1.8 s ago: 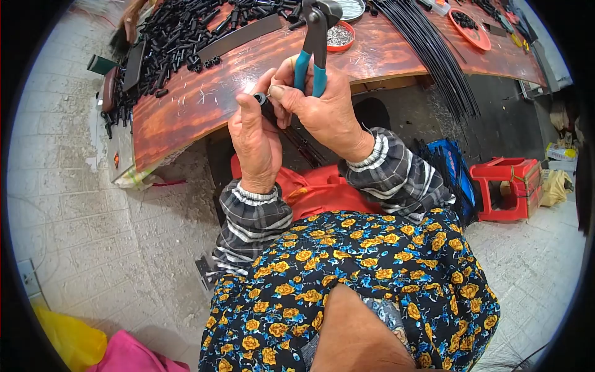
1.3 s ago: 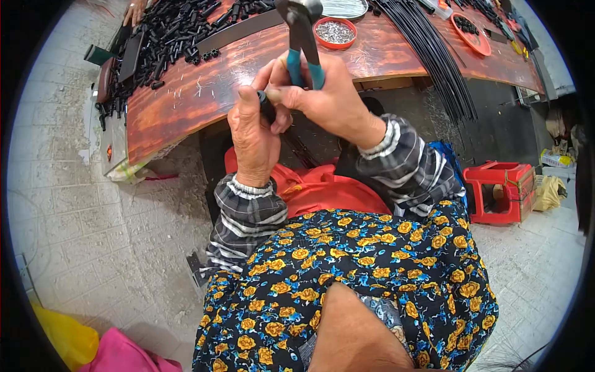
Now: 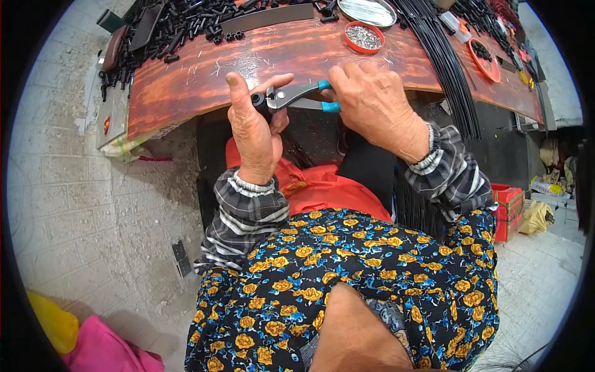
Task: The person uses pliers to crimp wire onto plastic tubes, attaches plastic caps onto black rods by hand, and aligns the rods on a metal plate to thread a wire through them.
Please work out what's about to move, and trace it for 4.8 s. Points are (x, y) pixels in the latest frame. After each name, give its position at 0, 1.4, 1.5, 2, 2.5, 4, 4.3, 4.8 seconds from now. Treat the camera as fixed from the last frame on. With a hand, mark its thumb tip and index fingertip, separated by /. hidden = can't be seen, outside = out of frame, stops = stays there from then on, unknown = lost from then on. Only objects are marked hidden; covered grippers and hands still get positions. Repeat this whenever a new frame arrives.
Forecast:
pliers with teal handles: (309, 96) (290, 94) (290, 92) (316, 45) (307, 48) stops
black rod assembly with plastic tube end: (271, 121) (255, 118) (257, 117) (211, 123) (129, 223) hidden hidden hidden
bunch of thin black hinged rods: hidden hidden hidden hidden hidden hidden (471, 36) (442, 11)
left hand: (227, 76)/(292, 82) (211, 77)/(272, 87) (212, 78)/(275, 88) (131, 129)/(168, 105) (48, 217)/(54, 211) (181, 185)/(186, 175) (392, 350)/(435, 357) outside/(419, 367)
right hand: (333, 91)/(343, 83) (319, 88)/(326, 86) (318, 87)/(324, 85) (329, 62)/(335, 58) (420, 38)/(423, 40) (457, 15)/(459, 20) outside outside/(440, 3)

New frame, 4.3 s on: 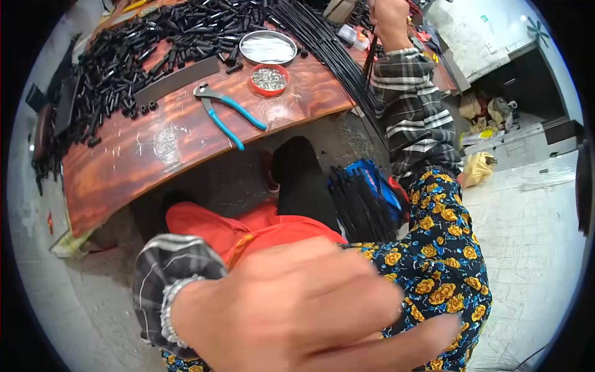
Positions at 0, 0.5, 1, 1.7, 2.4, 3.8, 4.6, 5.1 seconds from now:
bunch of thin black hinged rods: (372, 46) (341, 31) (138, 55) (96, 128) (95, 123) (122, 89) (162, 79) (222, 72)
left hand: (403, 343)/(436, 331) (421, 362)/(431, 342) (259, 160)/(271, 143) (112, 118)/(137, 67) (122, 110)/(148, 70) (130, 54)/(156, 18) (159, 31)/(189, 1) outside
right hand: outside (347, 11)/(338, 23) (243, 63)/(247, 56) (210, 163)/(197, 183) (199, 163)/(206, 161) (208, 128)/(205, 112) (220, 160)/(195, 162) (223, 61)/(189, 81)

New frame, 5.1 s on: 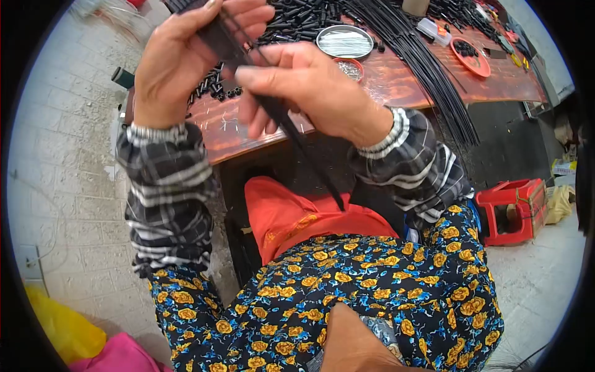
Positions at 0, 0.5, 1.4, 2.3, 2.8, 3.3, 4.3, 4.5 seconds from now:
bunch of thin black hinged rods: (256, 79) (258, 83) (269, 122) (267, 110) (259, 106) (264, 116) stops
left hand: outside (240, 44)/(254, 37) (234, 86)/(232, 65) (241, 66)/(254, 54) (237, 60)/(253, 53) (241, 61)/(259, 57) stops
right hand: (241, 77)/(230, 88) (266, 110)/(271, 107) (298, 166)/(303, 163) (339, 47)/(342, 46) (349, 36)/(348, 36) (279, 47)/(264, 41) (284, 42)/(257, 41) (281, 50)/(253, 50)

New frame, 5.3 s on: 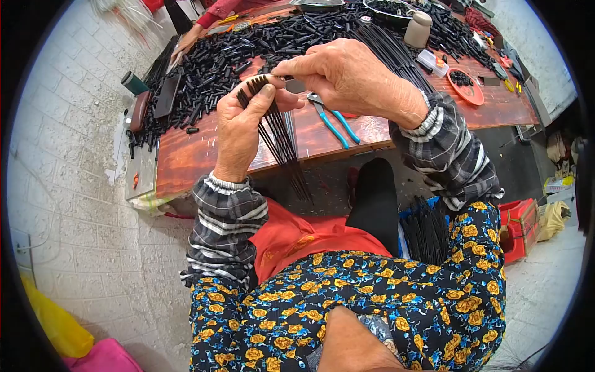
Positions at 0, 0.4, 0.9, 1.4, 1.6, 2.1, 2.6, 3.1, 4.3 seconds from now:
bunch of thin black hinged rods: (280, 139) (281, 140) (286, 138) (285, 139) (285, 139) (291, 135) (295, 131) (295, 128) (292, 126)
left hand: (268, 85)/(283, 84) (273, 84)/(287, 85) (285, 87)/(297, 85) (280, 89)/(289, 86) (281, 87)/(292, 83) (289, 85)/(296, 83) (292, 78)/(299, 80) (292, 78)/(299, 78) (285, 73)/(294, 73)
right hand: (307, 76)/(280, 73) (305, 66)/(293, 63) (303, 69)/(288, 66) (307, 68)/(287, 65) (303, 68)/(285, 66) (302, 68)/(288, 64) (309, 61)/(292, 60) (310, 66)/(295, 65) (300, 140)/(305, 125)

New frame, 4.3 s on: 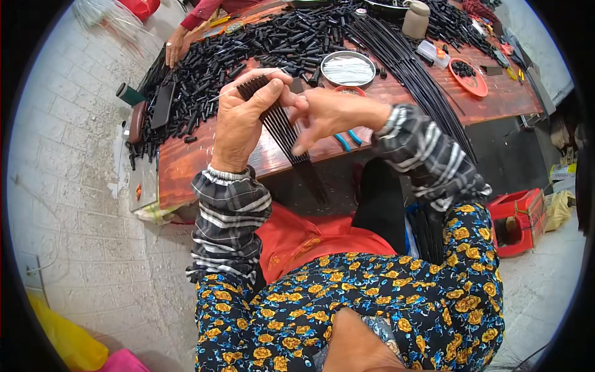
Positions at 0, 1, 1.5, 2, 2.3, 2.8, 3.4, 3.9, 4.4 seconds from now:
bunch of thin black hinged rods: (287, 138) (291, 189) (297, 161) (297, 164) (299, 169) (299, 166) (298, 161) stops
thin silver wire: (258, 79) (271, 253) (255, 129) (264, 202) (296, 275) (272, 216) (252, 160) (285, 259) (283, 233)
left hand: (275, 81)/(285, 80) (298, 126)/(285, 99) stops
right hand: (297, 149)/(302, 131) (316, 194)/(288, 161) (361, 67)/(358, 67) (307, 80)/(294, 77) (306, 80)/(284, 79) (300, 73)/(285, 74) (294, 76)/(287, 75) (291, 79)/(283, 79) (288, 80)/(285, 80)

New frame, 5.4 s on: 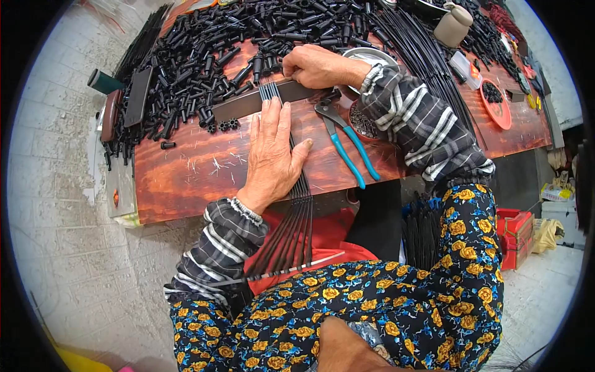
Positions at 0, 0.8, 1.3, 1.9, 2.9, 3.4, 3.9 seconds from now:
thin silver wire: hidden hidden hidden hidden (274, 273) (273, 281) (290, 270)
right hand: (296, 77)/(291, 76) (295, 78)/(286, 79) (299, 80)/(286, 78) (299, 77)/(281, 77) stops

